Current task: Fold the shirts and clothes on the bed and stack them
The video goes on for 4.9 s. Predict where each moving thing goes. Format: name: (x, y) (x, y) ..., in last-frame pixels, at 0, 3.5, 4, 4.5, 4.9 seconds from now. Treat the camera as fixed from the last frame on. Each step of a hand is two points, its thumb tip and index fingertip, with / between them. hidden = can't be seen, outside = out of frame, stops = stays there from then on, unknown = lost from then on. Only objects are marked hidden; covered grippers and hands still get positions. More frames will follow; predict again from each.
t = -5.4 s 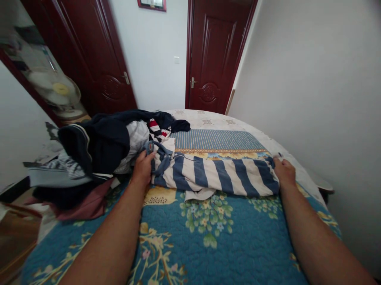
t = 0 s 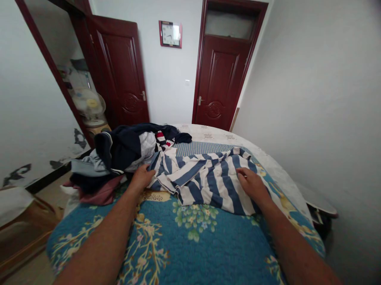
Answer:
blue and white striped polo shirt: (202, 178) (204, 179) (206, 184) (206, 185) (208, 181)
left hand: (157, 170)/(156, 164) (153, 180)/(149, 182) (149, 180)/(148, 182) (148, 188)/(141, 168) (147, 180)/(145, 165)
right hand: (239, 175)/(235, 172) (281, 200)/(279, 199) (304, 204)/(309, 205) (300, 201)/(303, 201) (299, 201)/(302, 201)

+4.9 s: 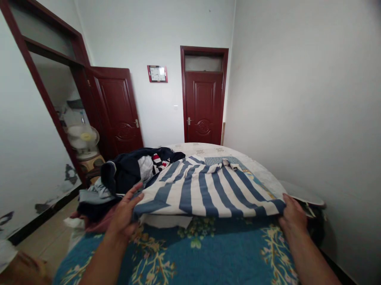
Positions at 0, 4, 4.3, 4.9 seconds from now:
left hand: (150, 196)/(146, 185) (152, 210)/(150, 214) unknown

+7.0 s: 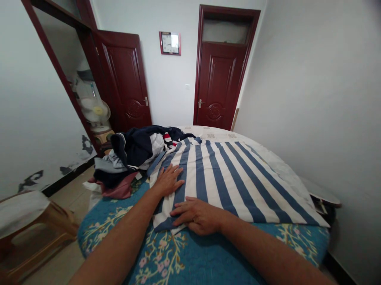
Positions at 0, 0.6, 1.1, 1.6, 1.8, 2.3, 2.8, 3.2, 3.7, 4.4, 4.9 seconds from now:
blue and white striped polo shirt: (219, 180) (216, 178) (218, 179) (216, 185) (215, 185) (214, 180) (214, 175) (220, 178) stops
left hand: (182, 181)/(183, 169) (185, 172)/(182, 164) (192, 158)/(192, 155) (176, 146)/(174, 148) (169, 146)/(168, 148) (201, 168)/(200, 159) (196, 181)/(195, 170) (182, 196)/(183, 188) (177, 199)/(179, 199) (177, 190)/(177, 190) (180, 195)/(181, 186)
right hand: (189, 227)/(172, 229) (218, 176)/(219, 169) (213, 179)/(209, 173) (213, 179)/(209, 173) (213, 179)/(209, 173) (213, 180)/(209, 171) (214, 176)/(215, 168) (221, 185)/(220, 178) (205, 198)/(199, 197) (199, 209)/(191, 205) (204, 183)/(201, 186)

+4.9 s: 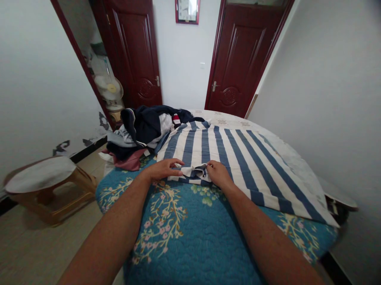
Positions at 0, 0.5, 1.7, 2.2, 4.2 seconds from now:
blue and white striped polo shirt: (226, 162) (227, 161) (222, 151) (220, 153) (220, 146)
left hand: (183, 174)/(185, 167) (183, 165)/(181, 174) (202, 167)/(198, 169) (199, 173)/(197, 174) (172, 145)/(167, 141)
right hand: (208, 166)/(205, 169) (212, 168)/(212, 168) (202, 182)/(203, 163) (237, 181)/(235, 177) (273, 148)/(274, 147)

